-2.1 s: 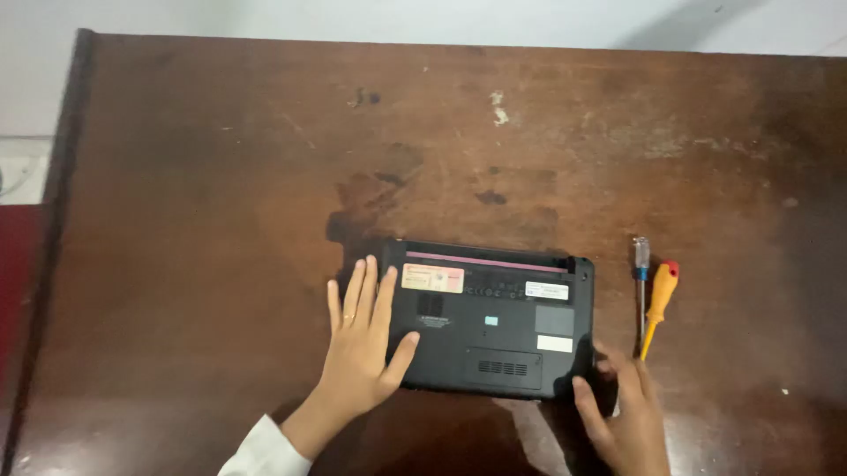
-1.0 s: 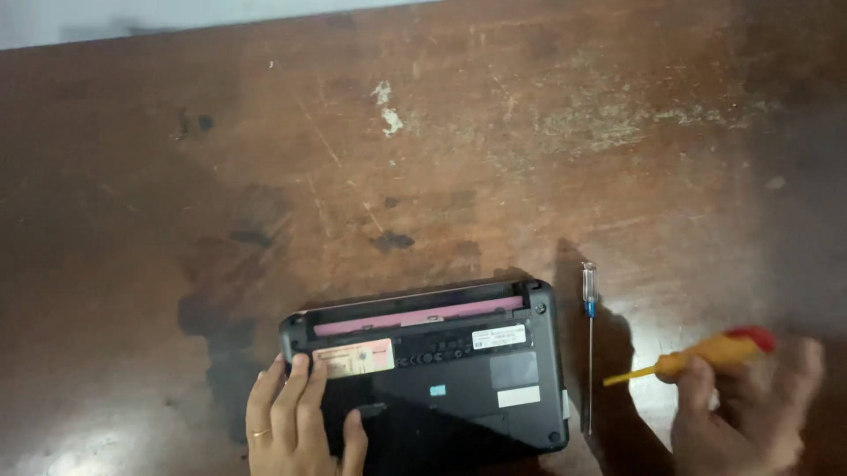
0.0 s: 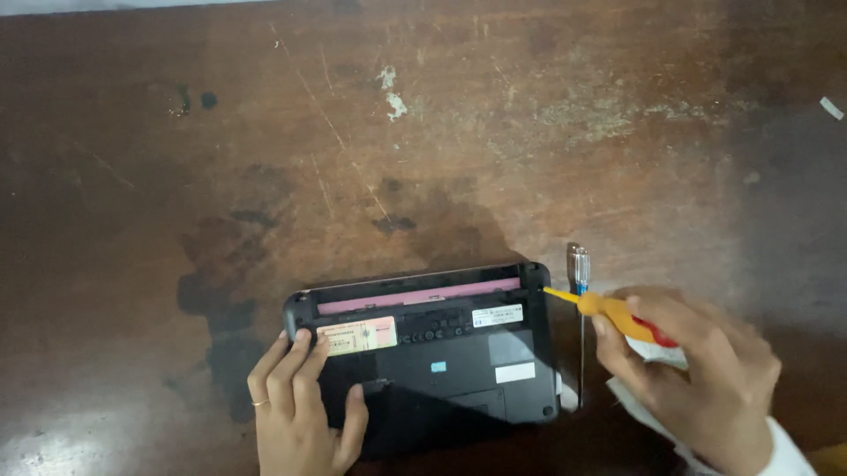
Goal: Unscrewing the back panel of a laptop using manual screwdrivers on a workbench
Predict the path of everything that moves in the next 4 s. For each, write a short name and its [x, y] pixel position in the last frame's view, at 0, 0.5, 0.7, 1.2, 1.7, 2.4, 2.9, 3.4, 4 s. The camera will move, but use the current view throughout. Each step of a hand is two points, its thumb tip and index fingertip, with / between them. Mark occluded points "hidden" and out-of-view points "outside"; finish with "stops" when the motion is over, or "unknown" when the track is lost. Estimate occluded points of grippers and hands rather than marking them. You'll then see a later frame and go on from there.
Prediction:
yellow screwdriver with red cap: [614, 312] [618, 296] [636, 323] [612, 331] [607, 322] [605, 330] [680, 338] [695, 286] [697, 322]
left hand: [357, 385]/[323, 342] [618, 373]/[620, 287] [603, 320]/[629, 308] [602, 314]/[643, 277] [599, 329]/[622, 314] [613, 357]/[625, 287] [531, 321]/[552, 258] [526, 322]/[547, 262] [511, 329]/[487, 296]
right hand: [601, 312]/[639, 300] [577, 285]/[691, 308] [598, 318]/[693, 370] [608, 359]/[640, 326] [572, 351]/[607, 281] [627, 307]/[684, 372] [681, 327]/[712, 334] [731, 277]/[788, 285] [752, 311]/[780, 318]

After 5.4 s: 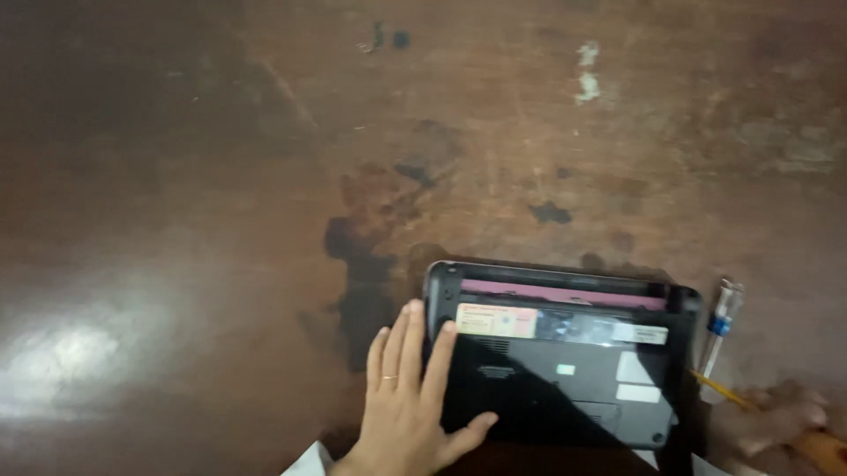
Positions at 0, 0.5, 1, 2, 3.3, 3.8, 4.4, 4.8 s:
yellow screwdriver with red cap: hidden [776, 475] outside [662, 433] [647, 430] [628, 433] [596, 438] [594, 425]
left hand: [494, 414]/[449, 327] [475, 401]/[452, 324] [484, 393]/[466, 318] [432, 428]/[425, 370] [416, 423]/[419, 371] unknown

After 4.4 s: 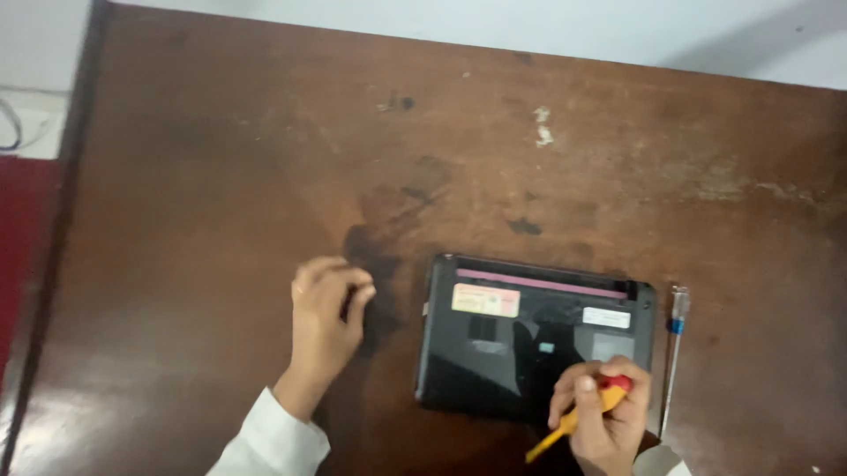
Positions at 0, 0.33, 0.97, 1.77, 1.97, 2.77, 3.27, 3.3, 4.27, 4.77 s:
yellow screwdriver with red cap: [585, 411] [581, 396] [819, 464] [760, 303] [748, 294] [728, 288] [757, 289] [760, 289] [756, 303] [758, 304]
black laptop: [536, 344] [536, 344] [536, 344] [532, 332] [537, 329] [548, 324] [544, 331] stops
left hand: [372, 288]/[372, 290] [360, 283]/[364, 273] [364, 293]/[361, 248] [481, 415]/[487, 312] [488, 412]/[493, 310] [522, 382]/[506, 319] [506, 369]/[503, 311] stops
right hand: [588, 379]/[601, 372] [590, 360]/[608, 360] [771, 412]/outside [701, 303]/[819, 311] [692, 290]/[797, 297] [687, 283]/[755, 286] [708, 278]/[810, 276] [709, 277]/[812, 278] [715, 285]/[804, 309] [713, 282]/[818, 304]

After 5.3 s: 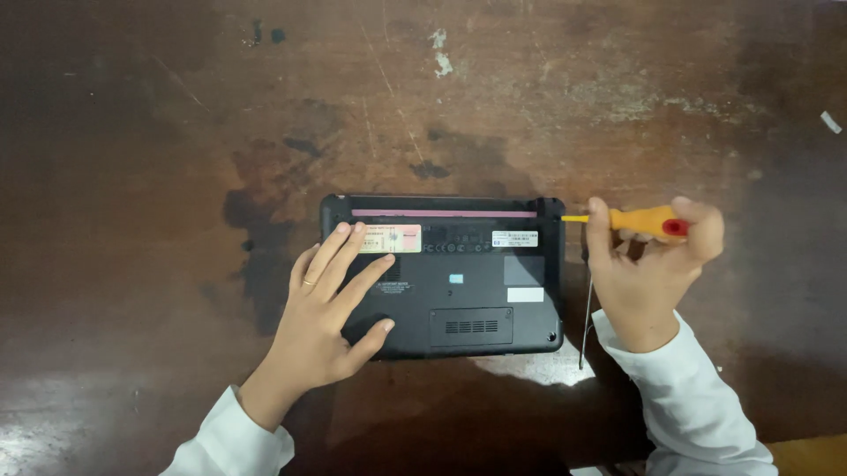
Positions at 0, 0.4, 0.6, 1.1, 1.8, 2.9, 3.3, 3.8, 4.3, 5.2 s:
yellow screwdriver with red cap: [633, 221] [609, 224] [616, 217] [631, 206] [617, 211] [625, 202] [607, 225] [601, 240] [620, 219] [637, 210]
right hand: [595, 204]/[674, 211] [569, 228]/[611, 231] [588, 221]/[634, 219] [599, 209]/[663, 193] [606, 229]/[650, 214] [624, 216]/[662, 181] [600, 236]/[624, 222] [624, 265]/[620, 246] [659, 225]/[637, 206] [647, 211]/[669, 188]

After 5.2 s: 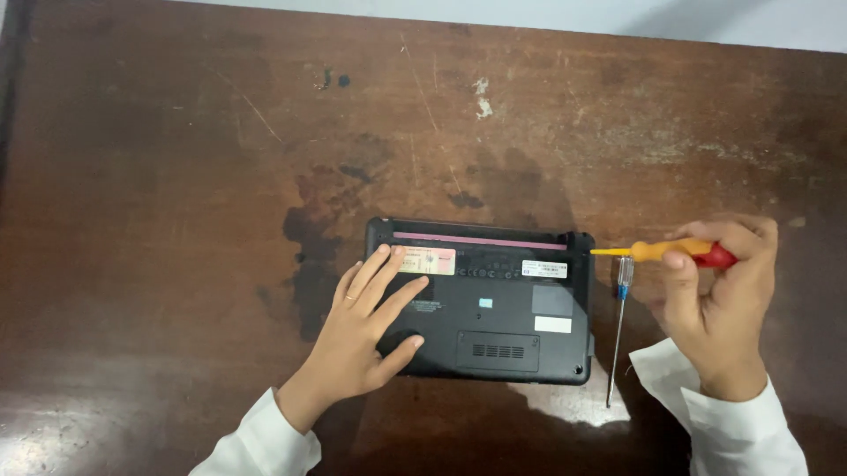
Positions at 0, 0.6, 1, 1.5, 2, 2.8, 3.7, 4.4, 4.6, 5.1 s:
yellow screwdriver with red cap: [667, 251] [655, 259] [656, 252] [638, 266] [629, 276] [653, 254] [617, 263] [624, 269] [627, 276] [637, 284]
left hand: [421, 338]/[425, 283] [369, 311]/[382, 317] [353, 298]/[368, 301] [358, 298]/[370, 301] [356, 294]/[369, 298] [583, 303]/[550, 254] [579, 315]/[559, 273] [572, 309]/[547, 269] [569, 308]/[548, 267] [563, 302]/[544, 279]
right hand: [677, 252]/[699, 231] [676, 267]/[693, 250] [704, 260]/[689, 244] [648, 275]/[655, 268] [654, 307]/[638, 298] [666, 279]/[625, 291] [606, 261]/[606, 241] [636, 270]/[614, 250] [639, 275]/[627, 269] [666, 286]/[639, 283]

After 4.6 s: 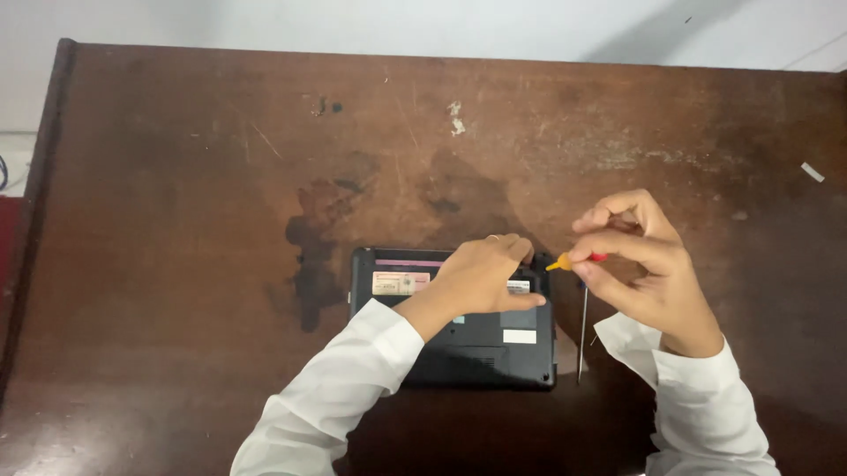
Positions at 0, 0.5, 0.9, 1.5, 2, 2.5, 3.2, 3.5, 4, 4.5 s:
yellow screwdriver with red cap: [572, 260] [581, 267] [587, 262] [598, 248] [598, 245] [606, 259] [623, 254] [620, 266] [522, 309] [531, 293]
left hand: [540, 300]/[521, 265] [535, 296]/[518, 275] [530, 269]/[534, 252] [531, 270]/[530, 268] [530, 269]/[529, 270] [529, 266]/[529, 268] [542, 272]/[537, 266] [531, 275]/[526, 271] [285, 267]/[279, 268] [290, 270]/[288, 259]
right hand: [581, 259]/[571, 255] [605, 268]/[580, 265] [620, 272]/[584, 256] [613, 250]/[601, 215] [603, 244]/[604, 235] [633, 264]/[632, 270] [655, 250]/[669, 262] [654, 274]/[669, 260] [516, 314]/[512, 296] [525, 284]/[532, 265]

